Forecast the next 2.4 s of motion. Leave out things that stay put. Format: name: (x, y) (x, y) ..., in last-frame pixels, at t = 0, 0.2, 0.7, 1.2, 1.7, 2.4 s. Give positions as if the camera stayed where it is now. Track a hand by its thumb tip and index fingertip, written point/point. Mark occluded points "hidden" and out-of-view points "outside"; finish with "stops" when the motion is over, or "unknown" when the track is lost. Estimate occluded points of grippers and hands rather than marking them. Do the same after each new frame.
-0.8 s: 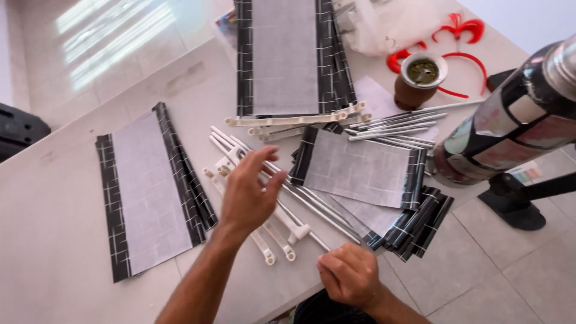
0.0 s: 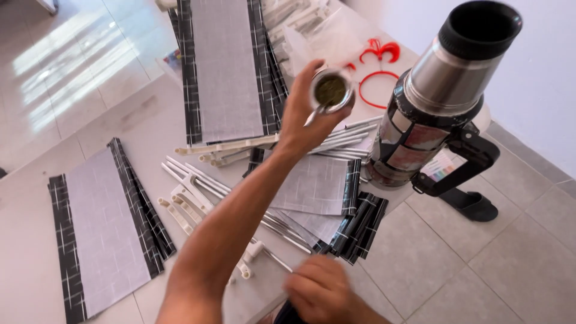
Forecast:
brown mate cup with metal straw: (331, 92) (258, 162) outside outside outside outside
steel thermos with black handle: (430, 110) (430, 110) (470, 96) (376, 244) (294, 287) (291, 285)
left hand: (349, 112)/(321, 62) (287, 176)/(238, 123) outside outside outside outside
right hand: (283, 286)/(289, 281) (456, 195)/(518, 194) (568, 142)/(540, 172) (394, 241)/(403, 221) (268, 317)/(291, 289) (260, 312)/(282, 291)

